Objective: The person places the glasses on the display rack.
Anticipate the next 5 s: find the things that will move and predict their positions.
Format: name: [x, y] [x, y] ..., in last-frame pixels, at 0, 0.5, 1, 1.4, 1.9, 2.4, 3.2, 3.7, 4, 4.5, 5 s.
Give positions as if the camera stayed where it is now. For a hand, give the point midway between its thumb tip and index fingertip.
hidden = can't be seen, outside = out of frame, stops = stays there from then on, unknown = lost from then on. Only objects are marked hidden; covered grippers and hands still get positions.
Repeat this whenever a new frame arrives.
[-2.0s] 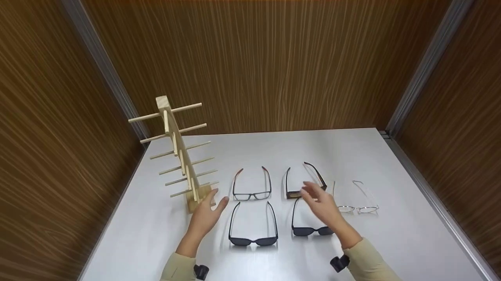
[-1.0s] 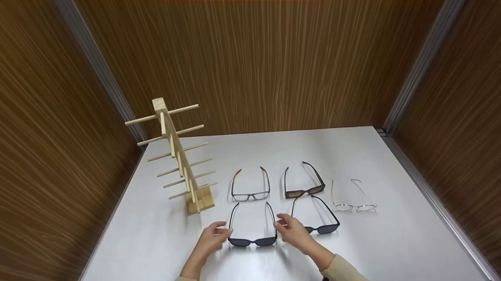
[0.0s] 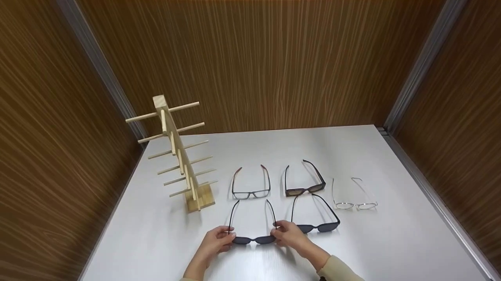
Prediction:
black sunglasses: [253, 240] [251, 238] [243, 235] [235, 231] [231, 236] [224, 233] [210, 227] [202, 218] [201, 211] [199, 205] [198, 206]
left hand: [238, 230] [236, 229] [227, 226] [219, 224] [214, 230] [208, 228] [192, 222] [186, 215] [185, 210] [182, 203] [182, 204]
right hand: [276, 227] [274, 222] [266, 215] [258, 208] [249, 209] [245, 208] [229, 206] [223, 197] [221, 194] stops

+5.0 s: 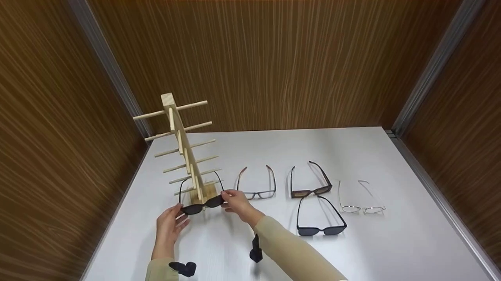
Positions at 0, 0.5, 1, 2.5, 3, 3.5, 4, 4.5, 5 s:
left hand: [187, 203] [184, 203] [180, 206] [228, 199] [243, 198] [259, 199] [275, 203] [291, 210] [297, 218]
right hand: [226, 191] [229, 193] [243, 190] [288, 181] [300, 182] [316, 183] [339, 189] [356, 202] [351, 217]

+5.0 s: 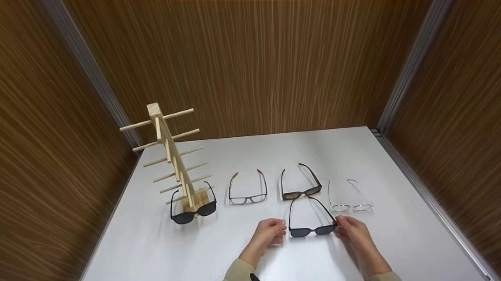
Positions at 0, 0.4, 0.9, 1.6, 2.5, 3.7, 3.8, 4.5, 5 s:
black sunglasses: [313, 230] [313, 231] [312, 230] [309, 230] [289, 222] [250, 211] [247, 210] [225, 207] [214, 207]
left hand: [289, 220] [294, 223] [295, 224] [292, 224] [270, 216] [232, 209] [229, 209] [206, 207] [193, 209]
right hand: [341, 216] [339, 220] [336, 221] [332, 221] [313, 211] [274, 197] [271, 196] [249, 192] [235, 192]

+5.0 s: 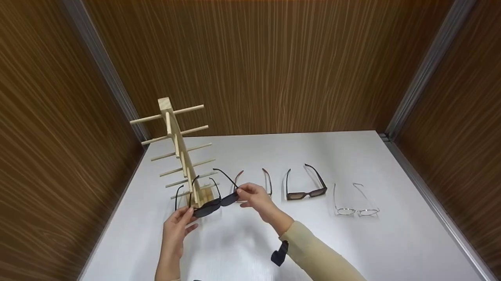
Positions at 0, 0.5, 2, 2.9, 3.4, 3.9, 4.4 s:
black sunglasses: [219, 204] [211, 208] [195, 199] stops
left hand: [198, 205] [191, 209] [176, 194] [176, 196] [173, 198] [169, 200] [186, 201]
right hand: [241, 190] [234, 192] [220, 186] [224, 189] [234, 187] [246, 187] [257, 186]

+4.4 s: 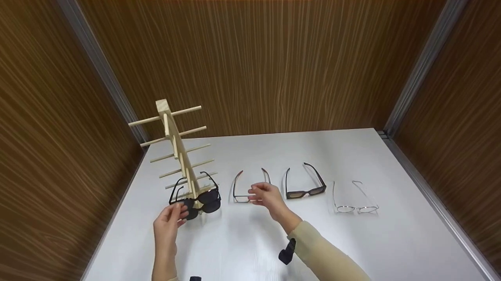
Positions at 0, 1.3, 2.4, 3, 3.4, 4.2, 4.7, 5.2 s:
left hand: [186, 201] [232, 201] [247, 204] [242, 201] [240, 197] unknown
right hand: [257, 185] [282, 190] [281, 198] [280, 196] [278, 193] stops

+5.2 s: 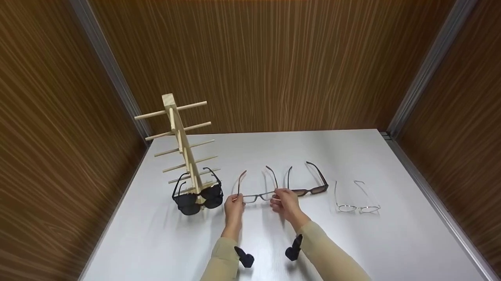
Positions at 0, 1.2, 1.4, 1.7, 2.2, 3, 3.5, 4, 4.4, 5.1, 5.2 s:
gray eyeglasses with orange temple tips: [258, 196] [263, 188] [262, 187] [261, 185] [255, 183] [234, 185] [221, 188] [207, 187] [197, 182] stops
left hand: [245, 194] [248, 185] [246, 184] [244, 184] [236, 183] [214, 187] [201, 192] [187, 189] [178, 184] stops
right hand: [279, 189] [285, 179] [284, 177] [283, 174] [277, 170] [256, 169] [242, 172] [230, 172] [222, 170] stops

